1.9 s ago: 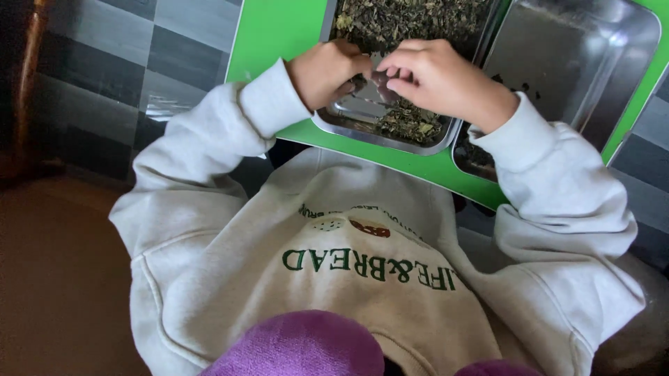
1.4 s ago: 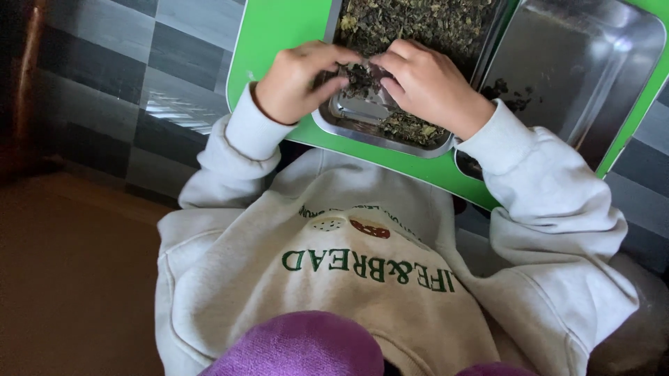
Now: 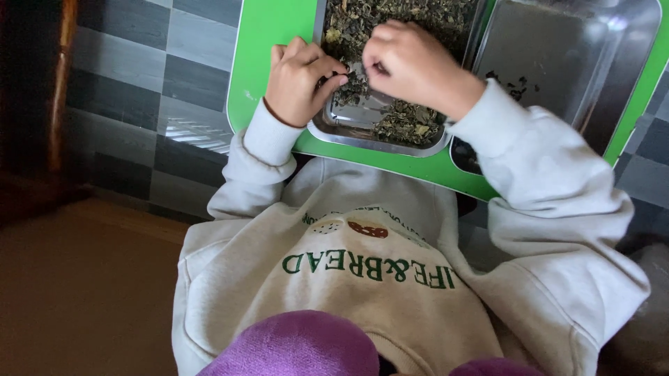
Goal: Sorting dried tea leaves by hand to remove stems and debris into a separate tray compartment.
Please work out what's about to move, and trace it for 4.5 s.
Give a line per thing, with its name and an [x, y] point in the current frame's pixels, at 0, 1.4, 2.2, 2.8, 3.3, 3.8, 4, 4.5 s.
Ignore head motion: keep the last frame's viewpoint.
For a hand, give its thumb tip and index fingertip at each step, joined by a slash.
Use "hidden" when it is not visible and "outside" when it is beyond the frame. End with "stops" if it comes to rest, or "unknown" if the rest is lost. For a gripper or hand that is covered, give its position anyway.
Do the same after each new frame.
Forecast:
pinch of dark dried tea leaves: [380, 69] hidden [439, 79] [490, 125] hidden hidden hidden hidden
left hand: [350, 77]/[341, 71] [319, 76]/[316, 61] [333, 85]/[331, 77] [353, 99]/[348, 93] [338, 87]/[333, 84] [340, 95]/[337, 88] [344, 104]/[337, 87] [345, 110]/[338, 92]
right hand: [374, 66]/[376, 72] [355, 76]/[351, 71] [410, 68]/[417, 75] [460, 127]/[470, 112] [390, 108]/[390, 94] [372, 100]/[374, 96] [377, 96]/[375, 88] [388, 93]/[387, 92]

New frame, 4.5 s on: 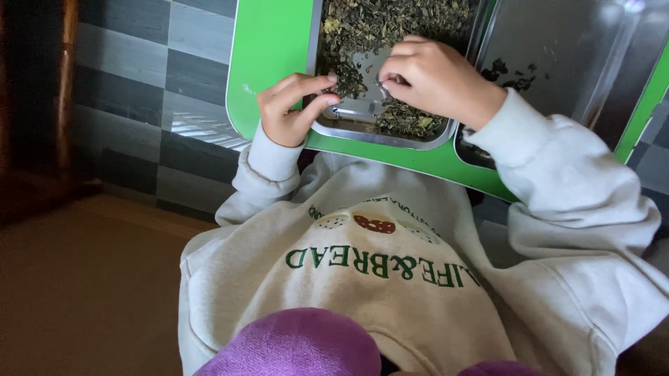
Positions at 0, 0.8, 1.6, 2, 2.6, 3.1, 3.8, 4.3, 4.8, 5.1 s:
left hand: [340, 101]/[333, 82] [468, 130]/[480, 99] [337, 85]/[337, 61] [343, 82]/[337, 63] [345, 67]/[334, 67] [344, 64]/[347, 43] [335, 80]/[334, 65] [470, 149]/[475, 141] [358, 95]/[355, 67] [315, 93]/[311, 76]
right hand: [386, 82]/[386, 81] [507, 155]/[501, 148] [472, 149]/[469, 147] [466, 148]/[463, 148] [451, 148]/[447, 148] [377, 75]/[377, 75] [390, 56]/[388, 57] [515, 108]/[506, 95] [526, 120]/[519, 113] [498, 115]/[498, 105]

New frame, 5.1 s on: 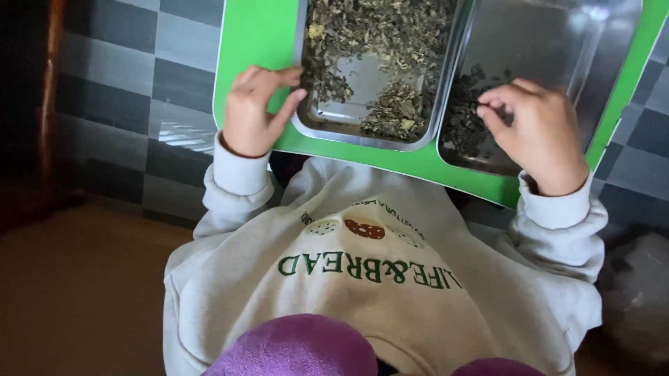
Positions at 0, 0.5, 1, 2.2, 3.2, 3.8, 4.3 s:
left hand: [304, 92]/[300, 76] [312, 93]/[308, 81] [321, 96]/[317, 83] [327, 74]/[326, 61] [340, 80]/[333, 81] [458, 105]/[477, 84] [328, 80]/[333, 77]
right hand: [482, 111]/[481, 103] [475, 111]/[474, 104] [497, 103]/[488, 95] unknown

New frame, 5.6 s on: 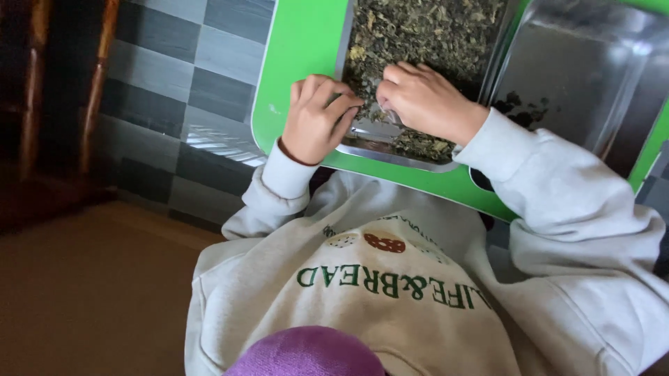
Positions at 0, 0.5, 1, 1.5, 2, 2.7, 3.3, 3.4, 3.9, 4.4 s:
left hand: [360, 105]/[358, 101] [370, 93]/[369, 79] [372, 85]/[376, 80] [372, 94]/[367, 82] [350, 94]/[347, 88] [368, 93]/[361, 84] [366, 91]/[365, 86] [363, 91]/[362, 84] [383, 100]/[374, 100] [417, 113]/[409, 117]
right hand: [391, 101]/[386, 103] [401, 101]/[404, 103] [408, 94]/[405, 92] [386, 92]/[386, 87] [387, 91]/[386, 87] [384, 91]/[387, 92] [492, 123]/[487, 125] [496, 125]/[490, 124] [469, 133]/[462, 124] [421, 117]/[410, 114]

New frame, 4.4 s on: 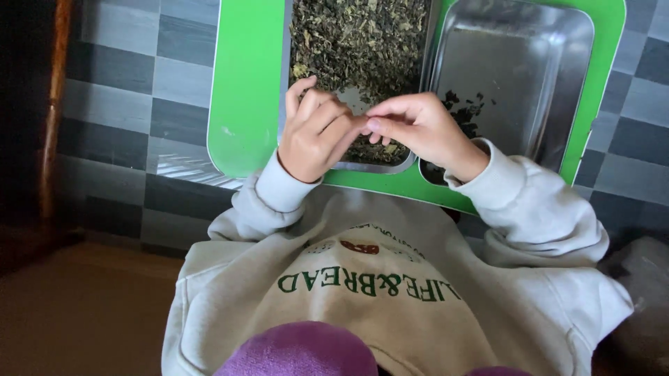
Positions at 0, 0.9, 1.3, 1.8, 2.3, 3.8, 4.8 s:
left hand: [366, 120]/[360, 124] [341, 120]/[335, 113] [362, 144]/[340, 162] [377, 215]/[377, 216] [304, 101]/[304, 91] [292, 104]/[289, 106] [314, 101]/[306, 99]
right hand: [371, 123]/[362, 122] [471, 119]/[473, 112] [413, 172]/[410, 171] [382, 217]/[377, 212] [475, 146]/[477, 136] [446, 163]/[445, 158] [349, 114]/[344, 107]

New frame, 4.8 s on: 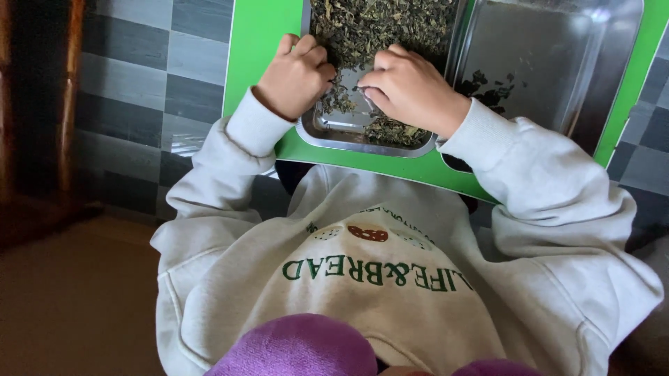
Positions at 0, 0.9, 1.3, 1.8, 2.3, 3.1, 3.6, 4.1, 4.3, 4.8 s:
left hand: [330, 77]/[322, 75] [324, 69]/[322, 72] [326, 76]/[330, 75] [340, 94]/[340, 90] [339, 92]/[334, 85] [387, 82]/[388, 75] [462, 136]/[472, 128] [349, 78]/[355, 68] [320, 84]/[327, 83] [324, 84]/[320, 89]
right hand: [367, 91]/[361, 83] [360, 90]/[354, 87] [358, 89]/[360, 92] [368, 94]/[366, 95] [355, 92]/[362, 88] [490, 120]/[485, 123] [520, 132]/[507, 131] [514, 136]/[502, 142] [504, 137]/[494, 141] [499, 140]/[490, 148]

